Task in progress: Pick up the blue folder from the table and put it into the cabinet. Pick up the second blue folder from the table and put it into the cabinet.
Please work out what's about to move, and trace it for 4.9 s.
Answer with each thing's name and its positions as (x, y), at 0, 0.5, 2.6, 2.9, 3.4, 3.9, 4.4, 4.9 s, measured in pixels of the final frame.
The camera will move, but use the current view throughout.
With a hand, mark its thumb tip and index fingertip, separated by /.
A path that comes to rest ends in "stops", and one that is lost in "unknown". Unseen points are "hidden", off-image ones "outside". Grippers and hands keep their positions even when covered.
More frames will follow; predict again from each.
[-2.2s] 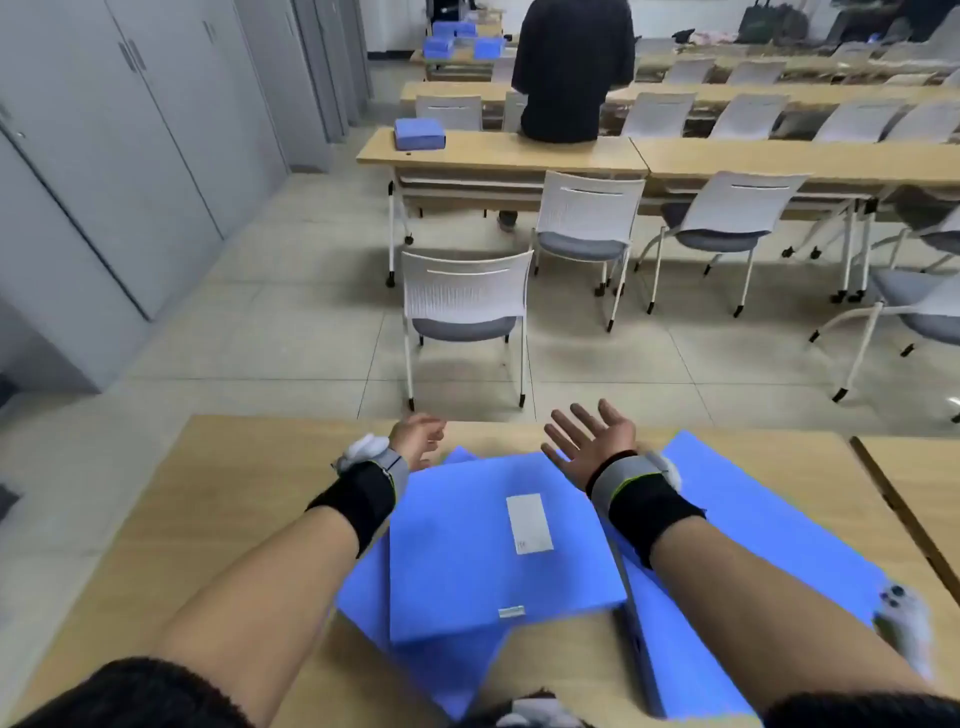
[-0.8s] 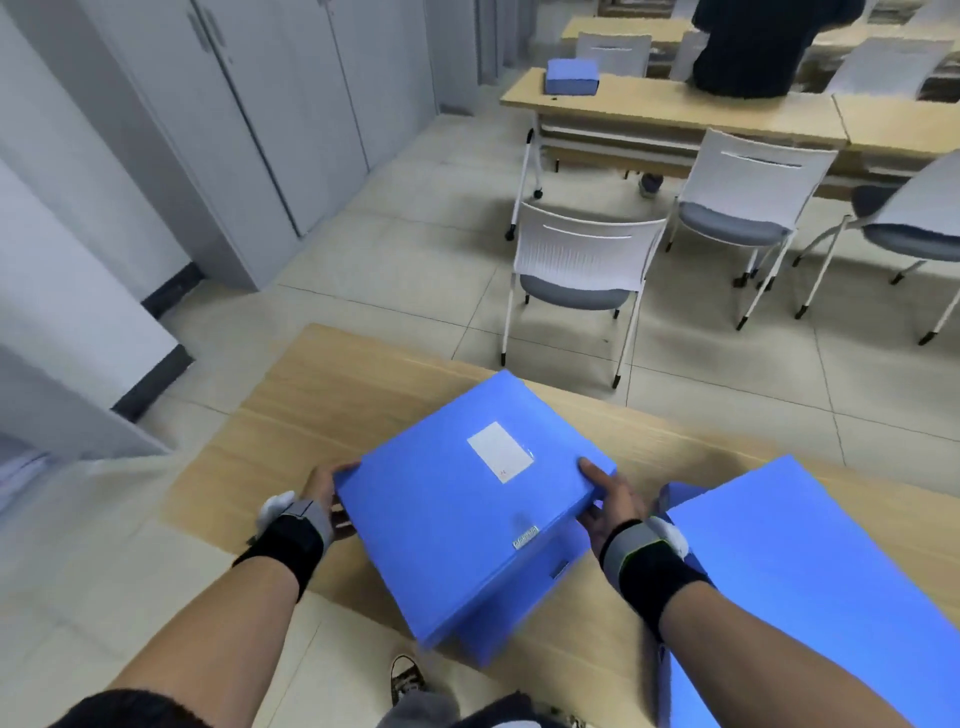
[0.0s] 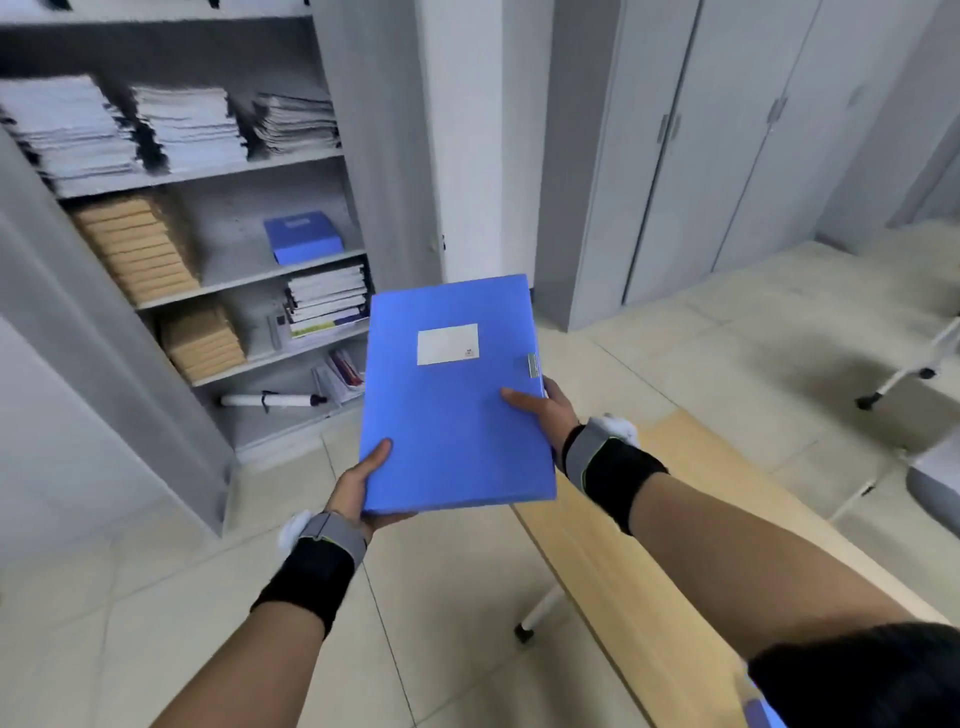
blue box folder: (454, 393) (284, 282) (299, 230) (300, 236) (299, 222) (305, 227) stops
left hand: (396, 445)/(400, 455) (237, 308)/(244, 311) unknown
right hand: (500, 394)/(516, 379) (326, 289)/(334, 289) (326, 214)/(331, 213) (327, 218)/(332, 216) (332, 215)/(334, 214) (377, 284)/(374, 285) (382, 480)/(381, 469) outside

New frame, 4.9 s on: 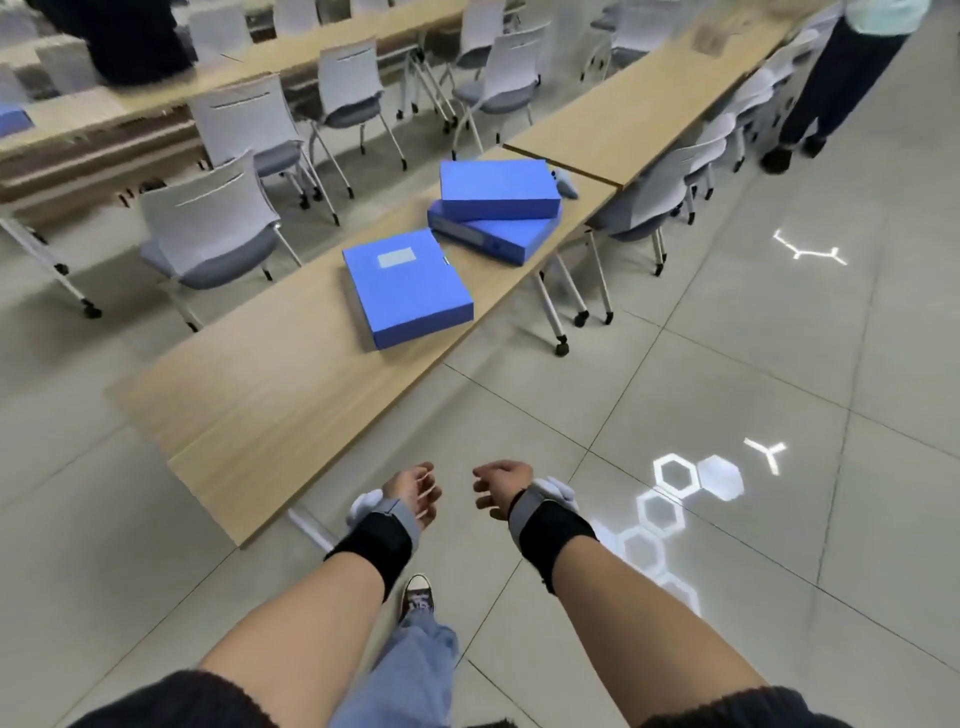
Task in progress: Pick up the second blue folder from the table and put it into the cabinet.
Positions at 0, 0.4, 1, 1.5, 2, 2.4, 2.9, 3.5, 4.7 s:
blue box folder: (406, 285) (406, 285) (411, 273) (413, 272) (363, 313) (201, 498) outside hidden hidden
left hand: (425, 477)/(435, 469) (439, 309)/(445, 306) (385, 303)/(373, 322) (381, 298)/(375, 336) (322, 359)/(337, 378) (157, 589)/(222, 604) outside unknown
right hand: (479, 477)/(473, 479) (495, 323)/(487, 324) (447, 269)/(460, 281) (441, 249)/(460, 269) (387, 292)/(412, 302) (226, 453)/(267, 442) outside unknown

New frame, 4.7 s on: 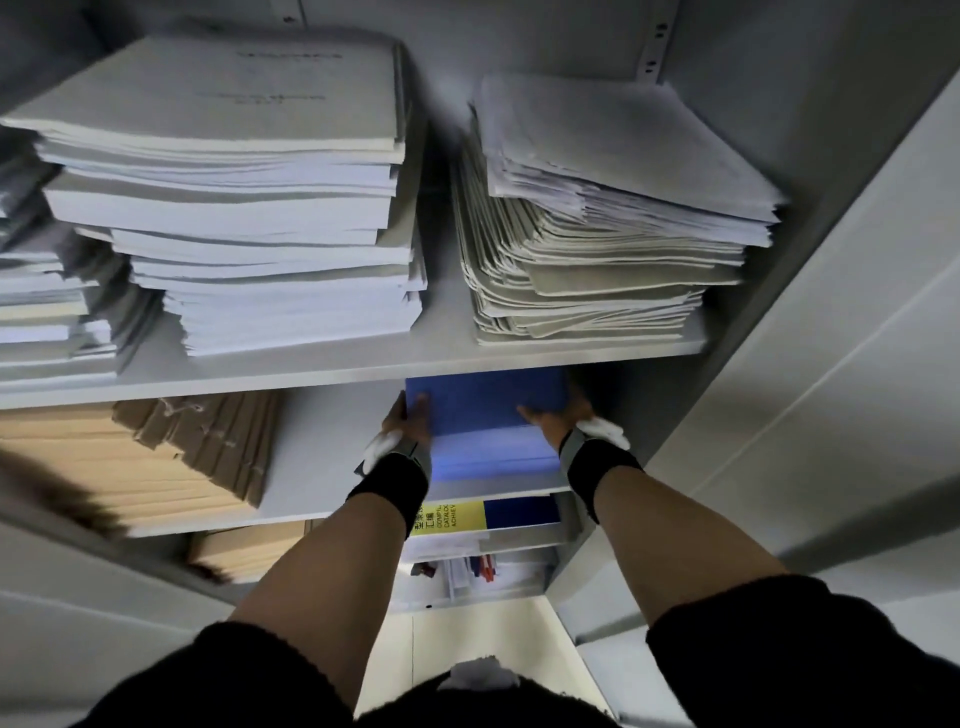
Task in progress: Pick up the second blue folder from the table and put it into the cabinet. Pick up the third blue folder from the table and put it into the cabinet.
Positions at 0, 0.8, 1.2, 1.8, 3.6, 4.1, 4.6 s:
blue box folder: (486, 408) (479, 378) stops
right hand: (515, 407)/(554, 391) (582, 500)/(597, 504) outside unknown

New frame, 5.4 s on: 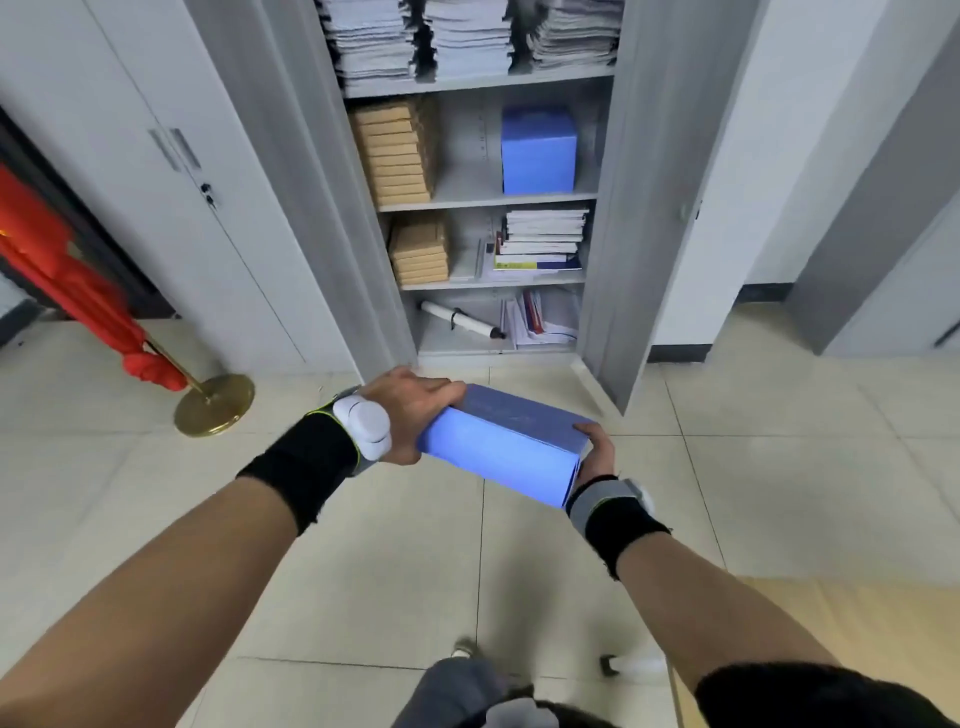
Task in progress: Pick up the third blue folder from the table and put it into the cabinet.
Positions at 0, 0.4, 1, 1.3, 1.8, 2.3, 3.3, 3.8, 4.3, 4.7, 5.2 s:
blue box folder: (506, 440) (477, 300) (495, 188) (488, 164) (499, 113) (520, 83) (512, 86) (519, 90) (534, 96) (538, 103) (529, 97)
left hand: (417, 437)/(453, 407) (434, 355)/(446, 336) (473, 237)/(475, 255) (471, 223)/(468, 235) (473, 184)/(470, 203) (473, 134)/(478, 142) (509, 125)/(506, 137) (513, 142)/(495, 130) (514, 131)/(499, 118) (513, 138)/(497, 128) (559, 224)/(564, 227)
right hand: (568, 425)/(550, 427) (548, 334)/(539, 336) (532, 217)/(526, 219) (507, 188)/(518, 193) (526, 145)/(543, 145) (547, 118)/(568, 117) (533, 133)/(527, 148) (548, 131)/(566, 133) (551, 122)/(576, 117) (554, 128)/(578, 121) (586, 197)/(582, 197)

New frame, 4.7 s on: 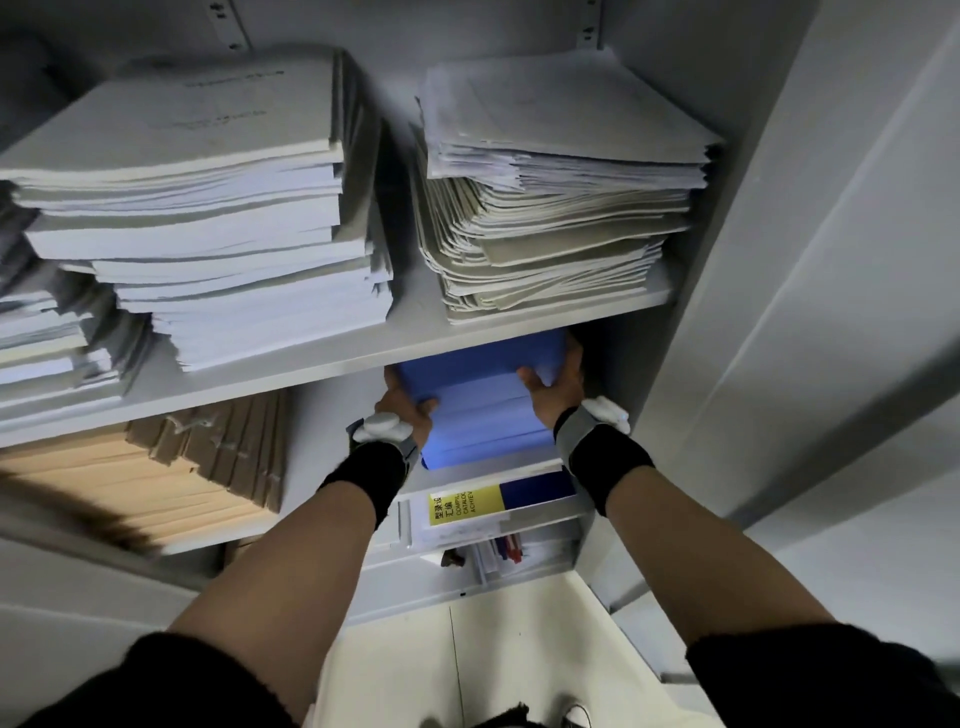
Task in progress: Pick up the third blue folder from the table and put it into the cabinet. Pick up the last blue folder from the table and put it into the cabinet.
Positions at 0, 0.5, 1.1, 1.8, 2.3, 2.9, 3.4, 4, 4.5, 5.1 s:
left hand: (429, 398)/(389, 368) (584, 650)/(597, 658) unknown
right hand: (517, 374)/(562, 340) (668, 677)/(658, 672) unknown

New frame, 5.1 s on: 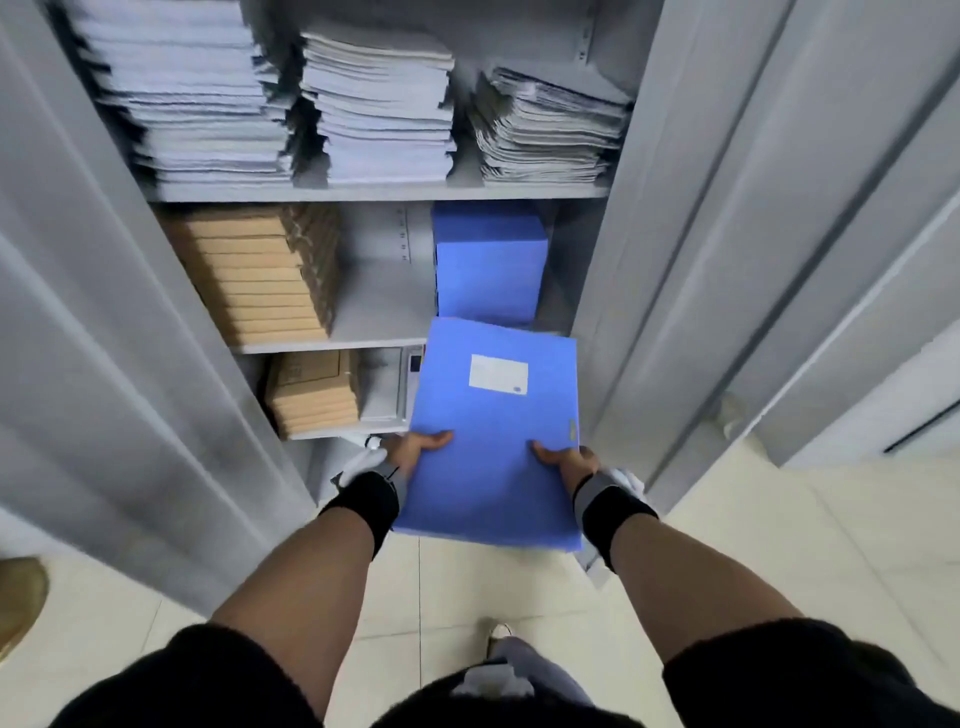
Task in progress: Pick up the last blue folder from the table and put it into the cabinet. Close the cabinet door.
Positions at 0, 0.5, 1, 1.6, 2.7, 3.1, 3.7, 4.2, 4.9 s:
blue box folder: (494, 431) (489, 276) (499, 256) (487, 232) (489, 226) (487, 201) (487, 201) (487, 201) hidden
gray metal cabinet door: (113, 375) (113, 375) (113, 375) (113, 375) (113, 375) (113, 375) outside outside outside
left hand: (459, 445)/(449, 439) (462, 275)/(454, 283) (464, 232)/(460, 242) (440, 223)/(441, 216) (458, 221)/(447, 224) (354, 181)/(357, 159) unknown
right hand: (529, 444)/(553, 448) (518, 283)/(538, 292) (549, 239)/(547, 227) (540, 249)/(552, 237) (515, 221)/(545, 219) (434, 180)/(435, 174) outside unknown

